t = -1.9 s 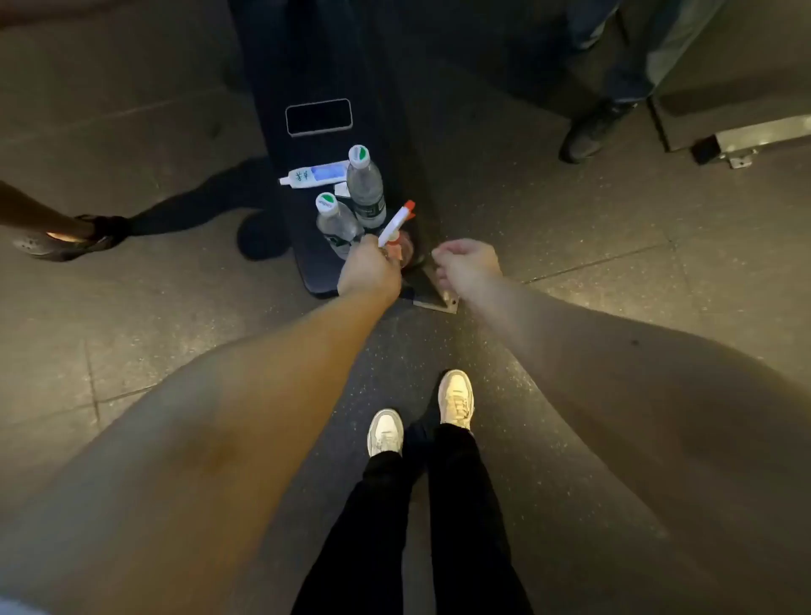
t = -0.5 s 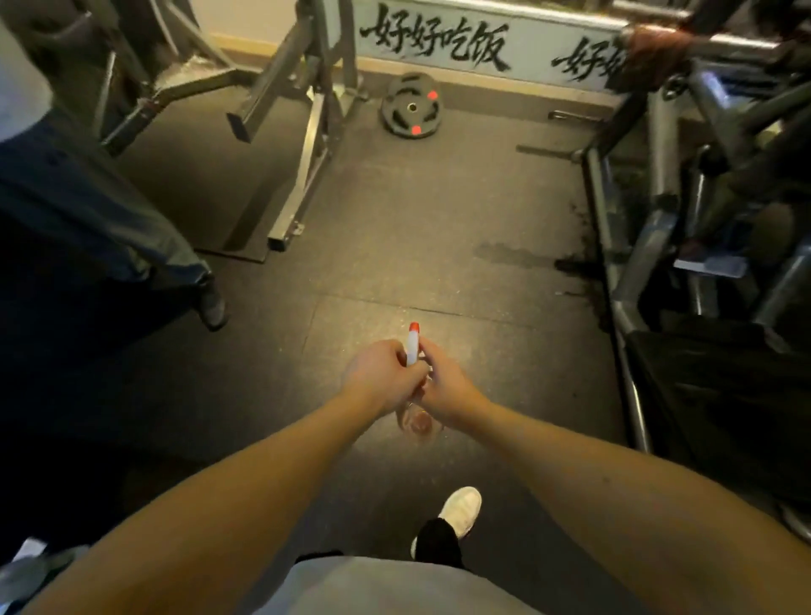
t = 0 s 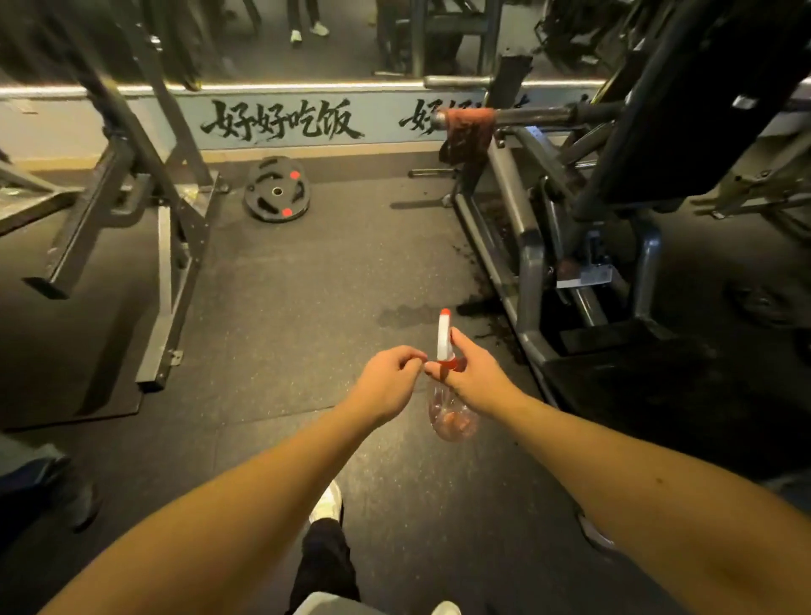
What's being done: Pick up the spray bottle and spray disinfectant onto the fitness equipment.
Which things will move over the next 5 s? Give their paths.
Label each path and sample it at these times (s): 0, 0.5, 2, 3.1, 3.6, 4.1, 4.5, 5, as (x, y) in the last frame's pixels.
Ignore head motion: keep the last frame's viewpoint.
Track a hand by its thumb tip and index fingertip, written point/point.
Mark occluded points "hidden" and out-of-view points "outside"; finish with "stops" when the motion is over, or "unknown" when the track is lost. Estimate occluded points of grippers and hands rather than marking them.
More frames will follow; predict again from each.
clear spray bottle with white and red nozzle: (450, 391) (452, 239) (489, 137) (471, 141) (461, 145) (463, 151) (471, 150) (500, 150)
reddish-brown cleaning cloth: (466, 133) (466, 133) (471, 121) (442, 156) (435, 180) (437, 192) (447, 191) (471, 190)
left hand: (418, 361)/(429, 368) (440, 235)/(443, 227) (464, 115)/(459, 112) (463, 128)/(453, 132) (470, 147)/(456, 151) (471, 159)/(459, 158) (480, 158)/(471, 157) (508, 159)/(501, 155)
right hand: (423, 366)/(443, 327) (445, 202)/(452, 197) (482, 106)/(489, 110) (464, 105)/(471, 101) (445, 116)/(449, 125) (445, 120)/(455, 129) (455, 120)/(463, 129) (487, 123)/(494, 132)

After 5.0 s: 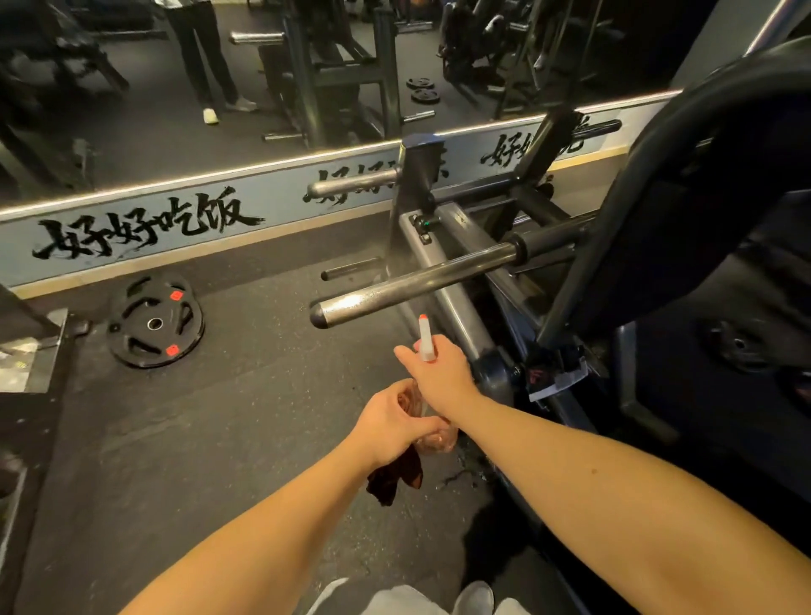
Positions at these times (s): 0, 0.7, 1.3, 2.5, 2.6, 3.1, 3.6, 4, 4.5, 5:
clear spray bottle with white and red nozzle: (431, 397) (503, 378) (497, 341) (574, 276) (574, 278) (649, 336) (799, 459) outside outside outside
reddish-brown cleaning cloth: (395, 470) (479, 446) (462, 395) (521, 327) (523, 331) (591, 405) (725, 563) outside outside outside
left hand: (449, 426)/(434, 397) (529, 406)/(502, 360) (510, 369)/(503, 341) (584, 313)/(591, 277) (587, 316)/(593, 275) (675, 377)/(661, 313) outside/(808, 414) outside outside outside
right hand: (400, 350)/(414, 353) (474, 334)/(489, 338) (479, 295)/(495, 310) (576, 229)/(596, 238) (579, 229)/(597, 240) (646, 276)/(664, 281) (793, 377)/(803, 346) outside outside outside

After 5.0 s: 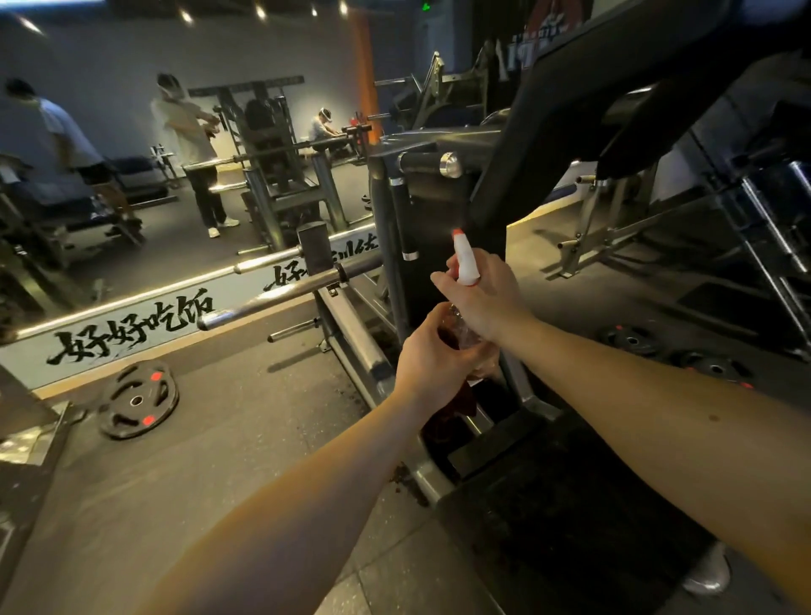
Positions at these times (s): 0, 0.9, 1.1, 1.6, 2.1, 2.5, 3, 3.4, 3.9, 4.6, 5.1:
clear spray bottle with white and red nozzle: (468, 326) (471, 353) (456, 363) (487, 390) (531, 414) (621, 375) (749, 353) (805, 340) (788, 373) (745, 447) (654, 448)
reddish-brown cleaning cloth: (452, 410) (463, 438) (448, 452) (462, 485) (502, 516) (623, 479) (762, 469) (809, 464) outside (788, 575) (683, 560)
left hand: (499, 343)/(466, 305) (503, 370)/(460, 333) (488, 377)/(447, 348) (519, 415)/(484, 370) (570, 445)/(527, 394) (668, 395)/(598, 351) (799, 371)/(714, 326) outside/(762, 306) outside/(739, 341) outside/(694, 415) (706, 470)/(616, 419)
right hand: (437, 273)/(449, 269) (428, 307)/(443, 308) (414, 318)/(429, 322) (453, 339)/(466, 329) (506, 360)/(511, 344) (578, 323)/(581, 307) (701, 293)/(714, 291) (771, 277)/(784, 261) (745, 320)/(746, 306) (694, 405)/(679, 383) (602, 408)/(596, 384)

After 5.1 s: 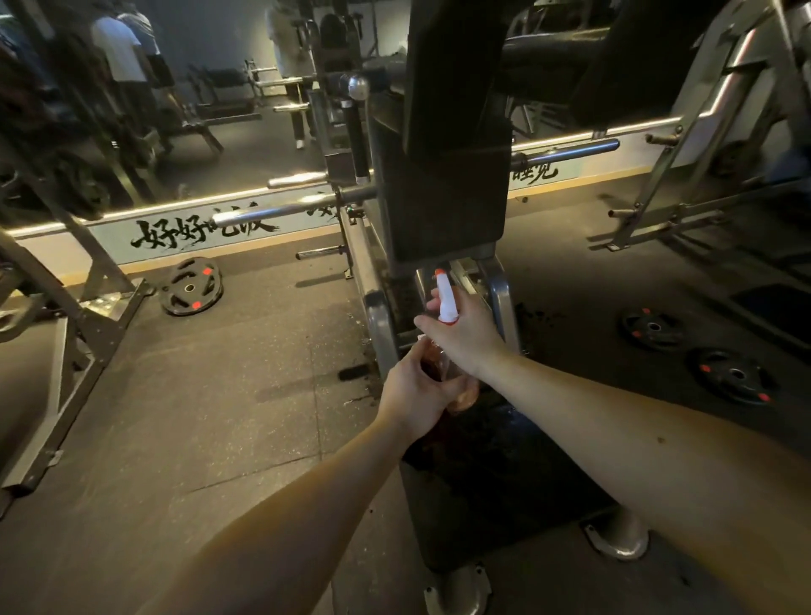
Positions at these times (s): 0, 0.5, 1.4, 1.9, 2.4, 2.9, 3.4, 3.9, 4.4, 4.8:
clear spray bottle with white and red nozzle: (451, 358) (528, 298) (707, 189) (695, 219) (610, 311) (410, 371) (312, 385) (311, 302) (288, 265) (253, 243)
reddish-brown cleaning cloth: (433, 439) (496, 366) (681, 253) (670, 290) (604, 380) (391, 459) (284, 463) (283, 359) (266, 304) (229, 274)
left hand: (477, 379)/(438, 333) (549, 322)/(523, 278) (730, 209)/(689, 164) (720, 241)/(682, 207) (639, 328)/(595, 296) (430, 393)/(404, 356) (326, 405)/(312, 365) (319, 318)/(314, 291) (292, 272)/(294, 259) (254, 250)/(259, 242)
right hand: (413, 316)/(426, 300) (511, 254)/(520, 240) (694, 136)/(707, 124) (671, 174)/(680, 174) (577, 277)/(581, 264) (369, 342)/(384, 327) (277, 350)/(300, 338) (287, 268)/(305, 265) (270, 240)/(283, 239) (239, 225)/(252, 226)

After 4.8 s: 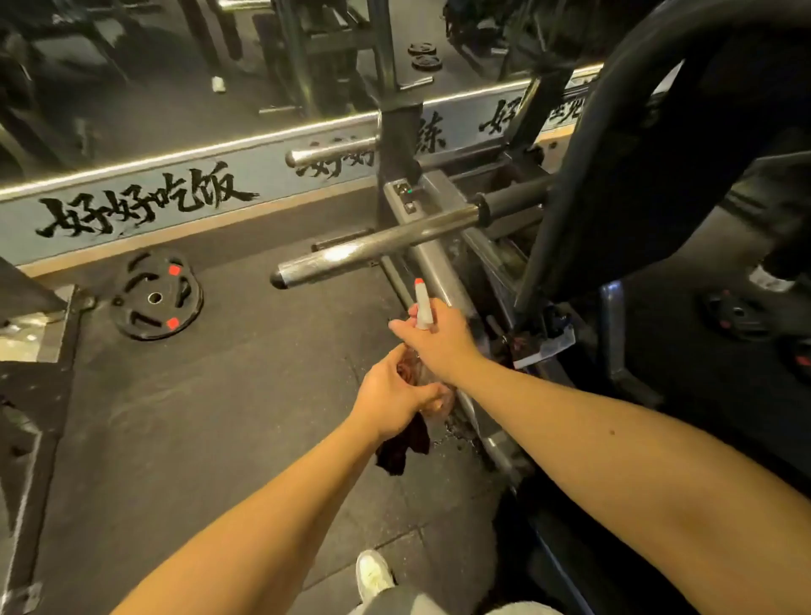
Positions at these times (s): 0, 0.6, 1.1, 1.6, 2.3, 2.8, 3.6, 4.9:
clear spray bottle with white and red nozzle: (428, 364) (512, 301) (490, 327) (457, 413) (460, 471) (452, 437) (446, 369) (170, 338)
reddish-brown cleaning cloth: (403, 443) (471, 352) (446, 364) (418, 427) (427, 481) (429, 457) (433, 404) (127, 378)
left hand: (449, 389)/(427, 350) (517, 327)/(515, 304) (492, 350)/(490, 332) (449, 429)/(455, 412) (458, 487)/(462, 470) (444, 457)/(450, 442) (448, 393)/(446, 379) (165, 360)/(177, 335)
right hand: (391, 325)/(410, 320) (501, 255)/(512, 270) (480, 290)/(492, 303) (467, 386)/(469, 396) (463, 447)/(468, 458) (447, 415)/(456, 421) (437, 348)/(449, 356) (153, 324)/(180, 315)

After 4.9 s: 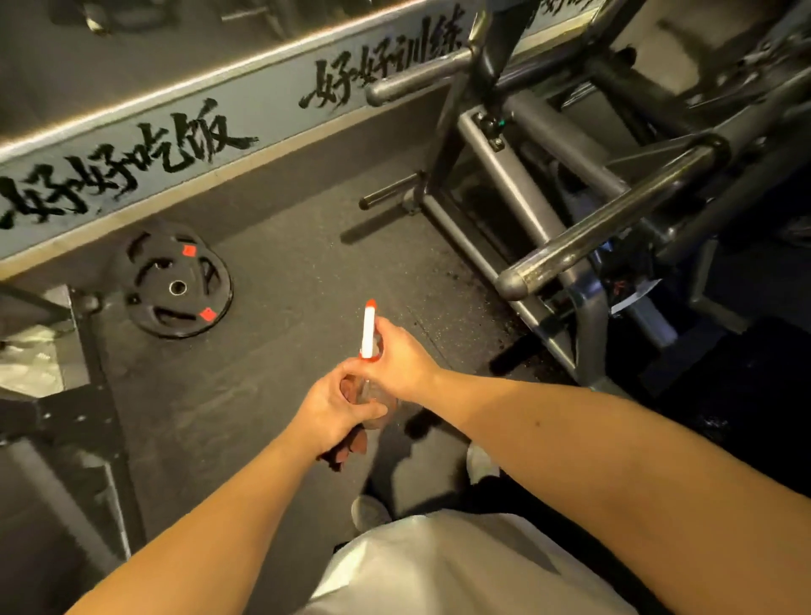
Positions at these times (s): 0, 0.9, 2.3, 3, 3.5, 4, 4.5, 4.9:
clear spray bottle with white and red nozzle: (371, 380) (446, 180) (523, 241) (502, 209) (481, 194) (455, 168) (456, 151) (460, 135)
reddish-brown cleaning cloth: (345, 444) (399, 213) (484, 238) (471, 221) (454, 218) (446, 177) (445, 160) (449, 147)
left hand: (383, 412)/(375, 374) (437, 207)/(446, 183) (513, 247)/(525, 246) (494, 222)/(501, 215) (479, 214)/(483, 202) (456, 190)/(457, 175) (460, 170)/(459, 154) (465, 157)/(468, 144)
right hand: (343, 365)/(367, 346) (439, 144)/(454, 153) (535, 228)/(541, 234) (504, 191)/(515, 197) (479, 175)/(489, 179) (447, 150)/(461, 151) (445, 136)/(461, 131) (453, 115)/(465, 116)

